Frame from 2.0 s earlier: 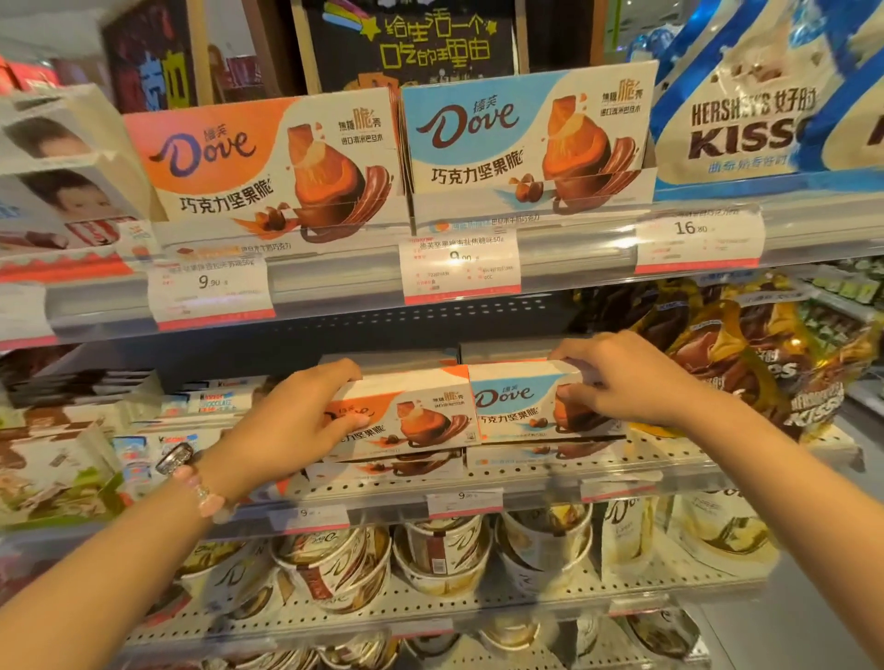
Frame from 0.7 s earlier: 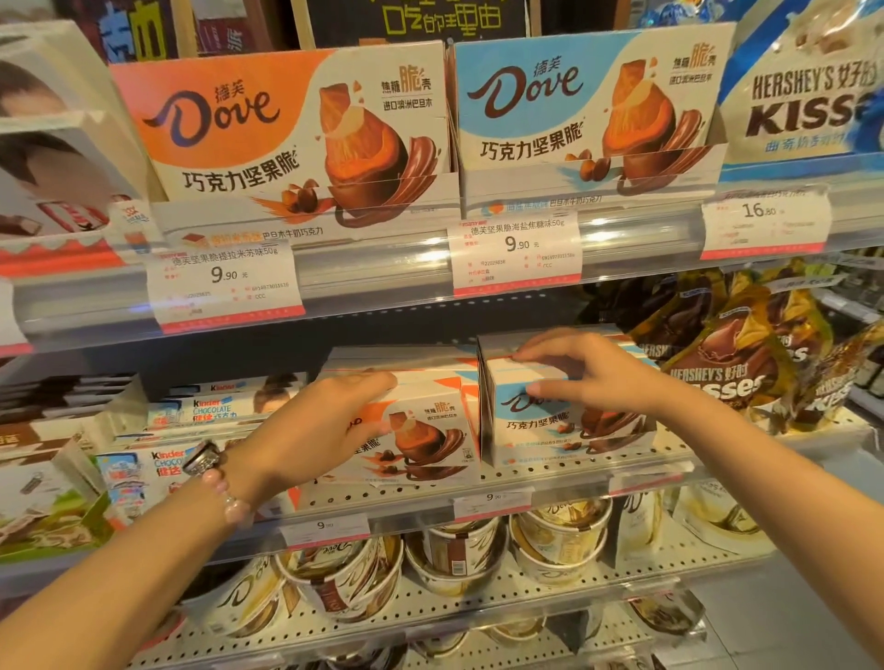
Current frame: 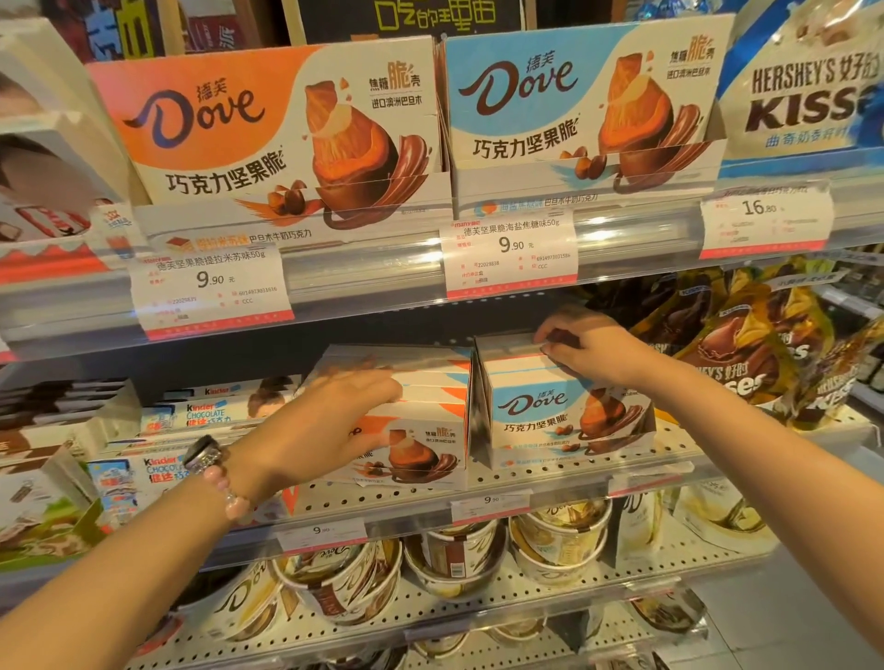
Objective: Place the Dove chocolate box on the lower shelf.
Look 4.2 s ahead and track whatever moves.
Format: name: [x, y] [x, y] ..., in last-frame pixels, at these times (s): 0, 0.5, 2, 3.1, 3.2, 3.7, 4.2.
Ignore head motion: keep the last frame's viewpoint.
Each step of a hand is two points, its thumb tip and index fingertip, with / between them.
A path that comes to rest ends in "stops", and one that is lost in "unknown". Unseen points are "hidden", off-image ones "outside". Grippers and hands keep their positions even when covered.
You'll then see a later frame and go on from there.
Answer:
blue Dove chocolate box: hidden hidden [396, 375] [376, 507] [376, 506] [371, 515] [373, 508]
orange Dove chocolate box: hidden hidden [587, 314] [488, 344] [472, 344] [393, 377] [389, 380]
left hand: [397, 430]/[410, 400] [426, 439]/[424, 379] [366, 386]/[371, 356] [397, 490]/[389, 472] [395, 492]/[392, 472] [392, 503]/[387, 472] [391, 492]/[387, 466]
right hand: [541, 345]/[535, 340] [524, 350]/[524, 347] [592, 315]/[598, 288] [457, 347]/[471, 316] [445, 355]/[456, 323] [365, 364]/[392, 371] [417, 382]/[381, 340]

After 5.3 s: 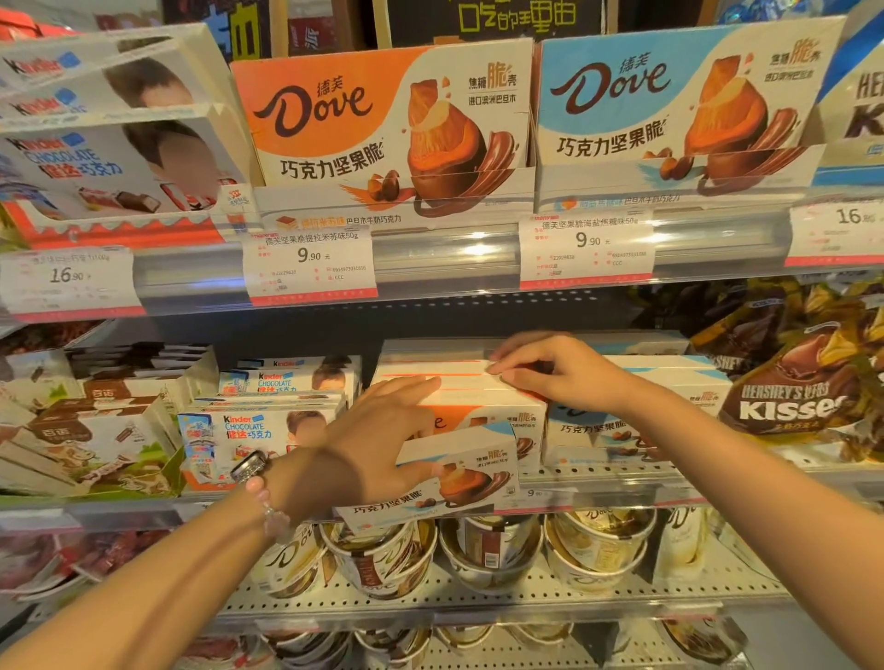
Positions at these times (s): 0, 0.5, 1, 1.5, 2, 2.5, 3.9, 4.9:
blue Dove chocolate box: [428, 478] [501, 448] [667, 393] [634, 389] [625, 417] [627, 431] stops
blue Dove chocolate box: hidden hidden hidden hidden hidden hidden [497, 335] [671, 395]
left hand: [445, 464]/[437, 450] [531, 430]/[521, 408] [564, 387]/[580, 334] [603, 401]/[607, 362] [574, 395]/[583, 370] [524, 436]/[505, 354] [512, 427]/[501, 373] [570, 411]/[586, 361]
right hand: [504, 373]/[485, 369] [553, 421]/[520, 379] [748, 377]/[725, 352] [699, 375]/[683, 351] [675, 400]/[656, 367] [575, 352]/[561, 338] [573, 349]/[567, 319] [770, 380]/[743, 363]

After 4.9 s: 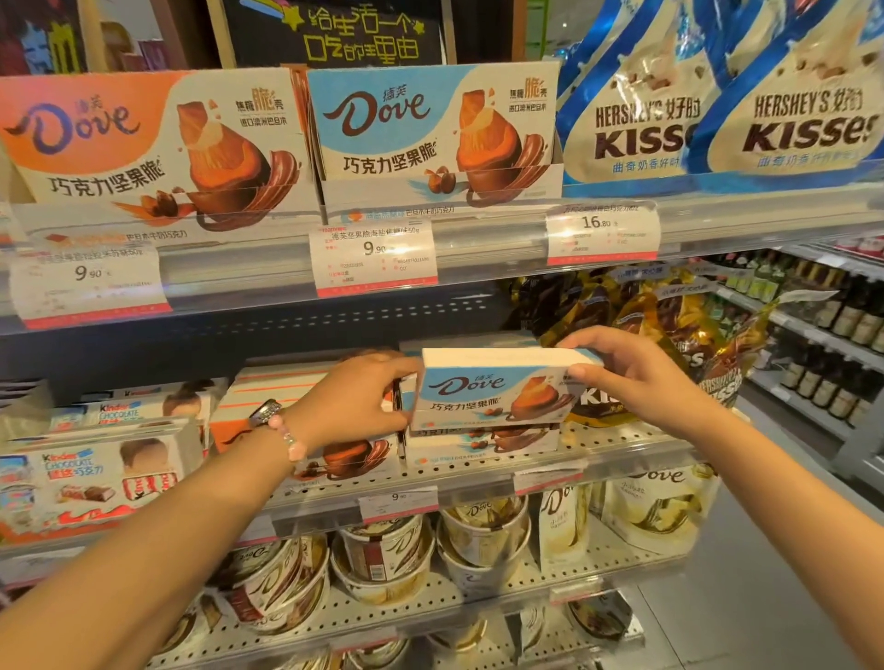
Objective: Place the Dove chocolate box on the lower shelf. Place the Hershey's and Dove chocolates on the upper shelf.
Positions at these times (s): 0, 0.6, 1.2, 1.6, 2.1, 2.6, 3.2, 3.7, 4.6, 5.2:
blue Dove chocolate box: [500, 387] [484, 402] [481, 416] [477, 420] [484, 428] stops
left hand: [422, 412]/[438, 364] [425, 410]/[435, 370] [420, 413]/[434, 379] [420, 402]/[432, 380] [360, 442]/[376, 365] [372, 424]/[378, 358] [370, 415]/[377, 365] [368, 419]/[377, 365] [390, 424]/[381, 365] [595, 350]/[593, 326]
right hand: [571, 366]/[553, 352] [545, 371]/[531, 354] [532, 388]/[520, 372] [516, 410]/[515, 377] [448, 421]/[447, 344] [446, 415]/[437, 351] [434, 408]/[432, 353] [424, 400]/[420, 355] [432, 361]/[430, 336] [706, 342]/[720, 311]

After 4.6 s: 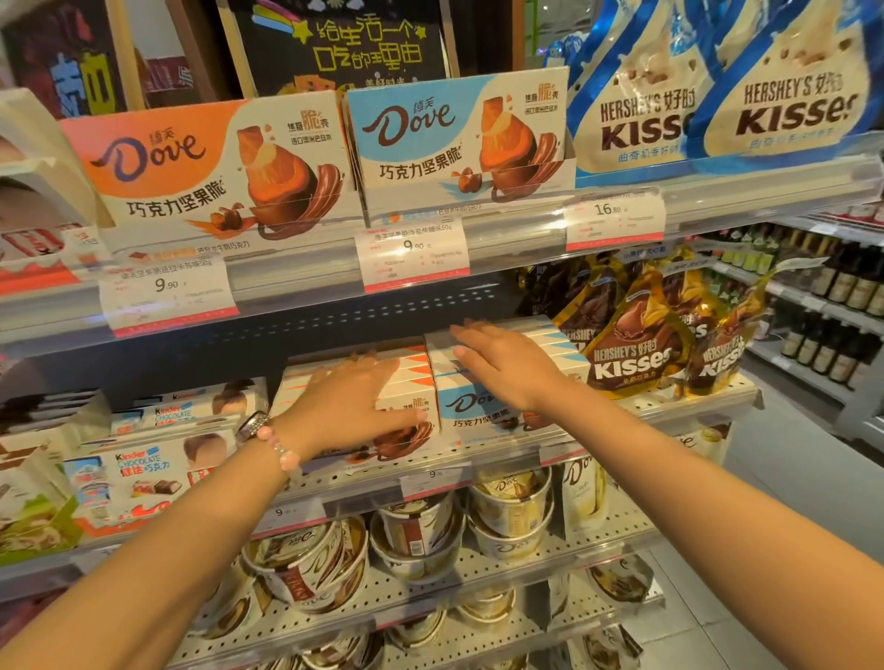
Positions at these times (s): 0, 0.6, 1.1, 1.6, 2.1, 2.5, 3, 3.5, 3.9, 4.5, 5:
brown and gold Hershey's Kisses bag: [635, 343] [635, 343] [634, 342] [610, 352] [618, 350] [610, 351] [610, 351] [610, 351] [610, 351] [610, 355] [635, 348]
brown and gold Hershey's Kisses bag: [724, 345] [724, 345] [714, 344] [690, 345] [693, 348] [690, 351] [690, 351] [690, 351] [690, 351] [684, 353] [706, 347]
left hand: [427, 406]/[412, 354] [608, 327]/[605, 305] [650, 332]/[639, 311] [641, 332]/[611, 316] [662, 302]/[662, 306] [575, 294]/[585, 289] [586, 304]/[571, 301] [593, 305]/[574, 301] [587, 301]/[577, 297] [635, 329]/[625, 333] [650, 316]/[630, 301]
right hand: [460, 347]/[454, 325] [709, 313]/[720, 283] [732, 346]/[733, 294] [705, 350]/[708, 311] [711, 327]/[718, 330] [748, 293]/[732, 293] [677, 302]/[673, 285] [673, 304]/[667, 288] [735, 292]/[723, 282] [710, 329]/[705, 330] [758, 304]/[770, 297]

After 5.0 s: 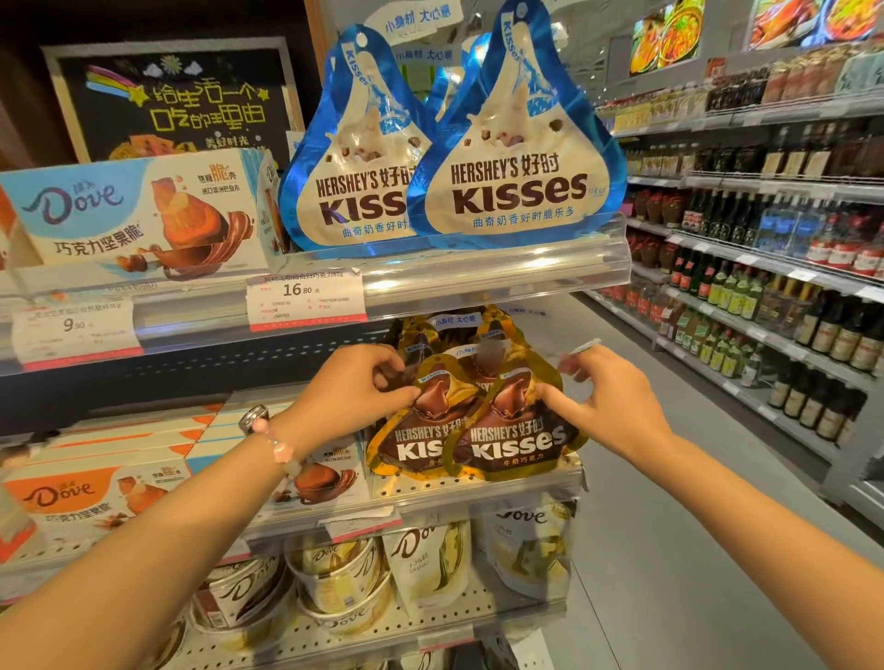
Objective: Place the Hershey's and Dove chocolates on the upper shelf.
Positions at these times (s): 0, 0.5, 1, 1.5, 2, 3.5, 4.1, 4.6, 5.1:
blue and white Hershey's Kisses bag: [362, 169] [362, 169] [366, 171] [358, 170] [356, 173] [388, 195] stops
blue and white Hershey's Kisses bag: [518, 155] [518, 155] [509, 157] [494, 162] [492, 158] [498, 136] stops
left hand: [418, 391]/[409, 372] [413, 261]/[421, 243] [383, 153]/[336, 104] [359, 144]/[364, 121] [356, 148]/[355, 125] [95, 204]/[119, 202] [70, 203]/[120, 196] [74, 206]/[116, 197] outside
right hand: [536, 383]/[560, 375] [509, 232]/[513, 201] [480, 135]/[546, 49] [489, 108]/[523, 62] [491, 110]/[535, 48] [191, 198]/[221, 193] [124, 177]/[194, 199] [166, 185]/[192, 199] outside/[38, 152]

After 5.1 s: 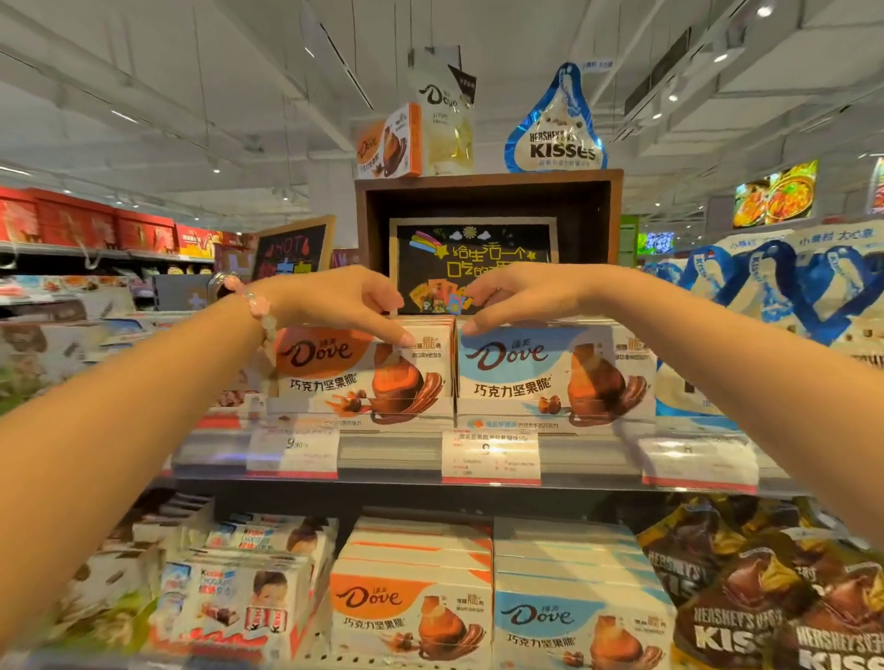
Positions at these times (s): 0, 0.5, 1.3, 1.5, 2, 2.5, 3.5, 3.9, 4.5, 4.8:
white Kinder chocolate pack: hidden hidden hidden hidden hidden [196, 337] [206, 330] [215, 332] stops
left hand: [414, 338]/[411, 312] [360, 351]/[365, 340] [347, 348]/[364, 333] [349, 349]/[366, 333] [339, 323]/[345, 306] [180, 384]/[176, 325] [173, 380]/[232, 307] [184, 330]/[217, 327] [170, 330]/[182, 345] [141, 373]/[202, 340]
right hand: [459, 329]/[459, 303] [414, 337]/[427, 337] [411, 339]/[424, 340] [415, 339]/[424, 342] [409, 340]/[422, 328] [222, 339]/[215, 274] [210, 352]/[217, 310] [235, 319]/[232, 318] [250, 326]/[249, 346] [241, 331]/[258, 330]

